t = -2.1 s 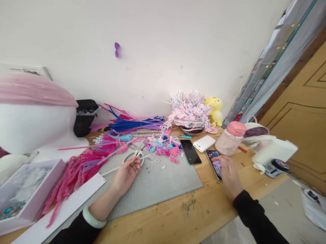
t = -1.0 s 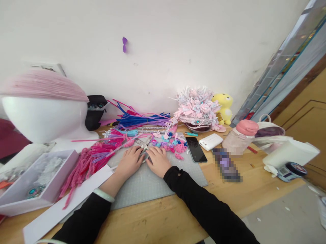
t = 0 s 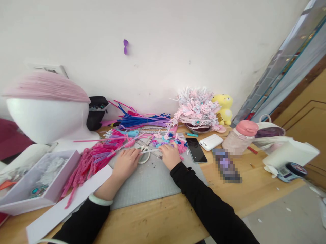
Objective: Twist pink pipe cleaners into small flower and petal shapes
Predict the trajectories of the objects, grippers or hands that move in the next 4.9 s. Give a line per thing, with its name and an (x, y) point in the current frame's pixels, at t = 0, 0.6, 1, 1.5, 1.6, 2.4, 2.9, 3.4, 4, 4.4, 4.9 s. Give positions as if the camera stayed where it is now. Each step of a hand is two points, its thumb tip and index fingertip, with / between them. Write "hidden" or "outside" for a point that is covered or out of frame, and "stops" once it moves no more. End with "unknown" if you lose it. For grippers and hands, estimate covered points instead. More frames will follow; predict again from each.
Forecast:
pink pipe cleaner: hidden hidden hidden hidden hidden (121, 130) (148, 150) (147, 144) (133, 149) (142, 158) (154, 162)
white pipe cleaner: (143, 152) (141, 159) (141, 157) (138, 158) stops
left hand: (142, 156)/(142, 154) (134, 155)/(138, 155) (134, 140)/(132, 139) (125, 138)/(125, 138) (123, 138)/(123, 140) (121, 130)/(122, 129) (148, 157)/(150, 155) (138, 157)/(143, 161) (133, 155)/(137, 150) (143, 160)/(146, 155) (146, 161)/(148, 163)
right hand: (162, 150)/(158, 150) (156, 152)/(159, 158) (156, 155)/(160, 161) (155, 155)/(159, 162) (156, 155)/(159, 161) (156, 155)/(159, 162) (154, 153)/(152, 153) (161, 147)/(158, 148) (147, 165)/(145, 166) (148, 164)/(146, 169) (154, 158)/(148, 157)

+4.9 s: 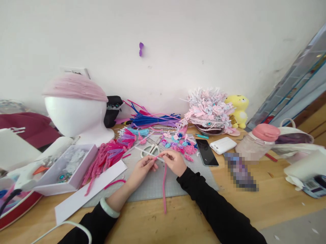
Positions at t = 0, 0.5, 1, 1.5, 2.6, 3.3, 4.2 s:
pink pipe cleaner: (164, 161) (153, 156) (152, 154) (161, 157) (159, 162) (158, 159) (154, 155)
left hand: (156, 160)/(158, 161) (150, 156)/(154, 158) (152, 159)/(155, 152) (158, 163)/(162, 161) (159, 164)/(158, 169) (157, 160)/(159, 162) (152, 159)/(153, 159)
right hand: (164, 157)/(158, 156) (157, 163)/(151, 161) (153, 165)/(150, 164) (158, 159)/(155, 166) (159, 157)/(155, 157) (161, 156)/(157, 156) (156, 160)/(153, 157)

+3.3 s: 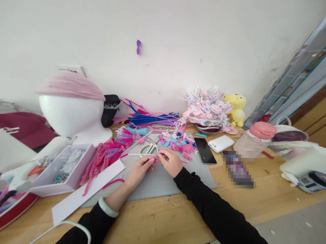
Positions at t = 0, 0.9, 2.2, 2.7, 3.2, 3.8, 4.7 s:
pink pipe cleaner: (156, 158) (153, 154) (144, 150) (146, 152) (147, 155) (148, 157) (153, 163)
left hand: (156, 159)/(158, 161) (151, 158)/(152, 159) (140, 152)/(145, 150) (144, 154)/(146, 148) (147, 155)/(147, 150) (148, 158)/(148, 153) (156, 163)/(158, 162)
right hand: (159, 155)/(156, 155) (154, 159)/(152, 156) (154, 158)/(150, 159) (153, 158)/(149, 160) (151, 162)/(148, 166) (152, 168)/(151, 171) (154, 165)/(151, 165)

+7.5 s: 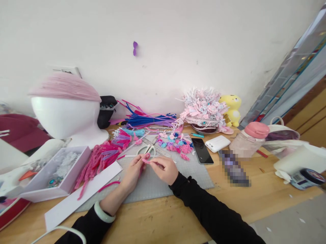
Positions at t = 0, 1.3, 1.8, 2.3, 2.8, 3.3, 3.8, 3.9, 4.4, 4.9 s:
pink pipe cleaner: (146, 159) (161, 141) (141, 155) (138, 166) (132, 164) (124, 162) (139, 171) (143, 180) (146, 195) (148, 193)
left hand: (148, 156)/(150, 159) (120, 147)/(120, 153) (142, 156)/(145, 148) (124, 147)/(121, 163) (114, 147)/(113, 160) (111, 147)/(107, 154) (130, 148)/(135, 145) (140, 152)/(145, 153) (158, 167)/(154, 180) (157, 166)/(154, 178)
right hand: (152, 163)/(147, 164) (165, 151)/(161, 150) (153, 163)/(150, 162) (150, 167)/(147, 167) (152, 165)/(150, 167) (157, 161)/(154, 160) (166, 148)/(164, 147) (163, 150)/(162, 148) (158, 154)/(157, 155) (161, 152)/(161, 149)

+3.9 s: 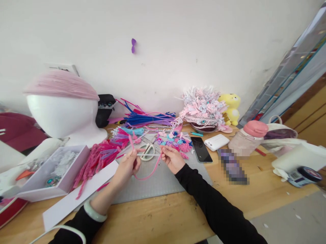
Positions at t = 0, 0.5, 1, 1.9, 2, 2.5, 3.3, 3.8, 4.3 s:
pink pipe cleaner: (143, 179) (145, 193) (147, 191) (135, 156) (135, 156) (134, 156) (134, 157) (132, 159) (133, 160)
left hand: (139, 151)/(145, 152) (158, 165)/(153, 179) (156, 165)/(154, 177) (123, 145)/(129, 139) (128, 147)/(129, 138) (123, 145)/(127, 140) (126, 147)/(126, 140) (120, 147)/(119, 143) (123, 147)/(123, 144)
right hand: (162, 149)/(161, 147) (157, 153)/(156, 154) (160, 151)/(160, 148) (147, 168)/(145, 168) (147, 169)/(145, 170) (145, 168)/(147, 170) (144, 170)/(147, 175) (143, 173)/(145, 177) (143, 174)/(147, 178)

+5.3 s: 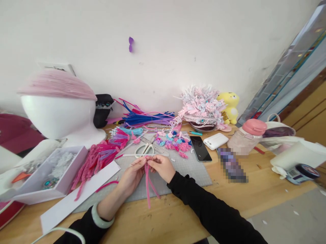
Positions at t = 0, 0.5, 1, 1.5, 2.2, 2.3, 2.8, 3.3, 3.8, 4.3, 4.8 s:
pink pipe cleaner: (148, 174) (149, 173) (148, 174) (148, 173) (145, 170) (145, 170) (145, 170) (145, 169) (145, 170) (148, 171) (147, 161)
left hand: (148, 160)/(152, 156) (147, 159)/(150, 157) (146, 159)/(149, 158) (146, 159)/(148, 156) (146, 158)/(147, 156) (146, 158)/(147, 156) (145, 158)/(147, 156) (145, 158)/(147, 156) (145, 158)/(146, 156) (145, 158)/(149, 156) (143, 157)/(146, 153)
right hand: (147, 161)/(151, 164) (148, 161)/(149, 165) (147, 163)/(149, 165) (147, 163)/(148, 166) (235, 155)/(230, 161) (238, 156)/(232, 161) (239, 154)/(239, 157) (220, 158)/(233, 155) (221, 158)/(233, 154) (202, 150)/(206, 146) (146, 169)/(146, 174)

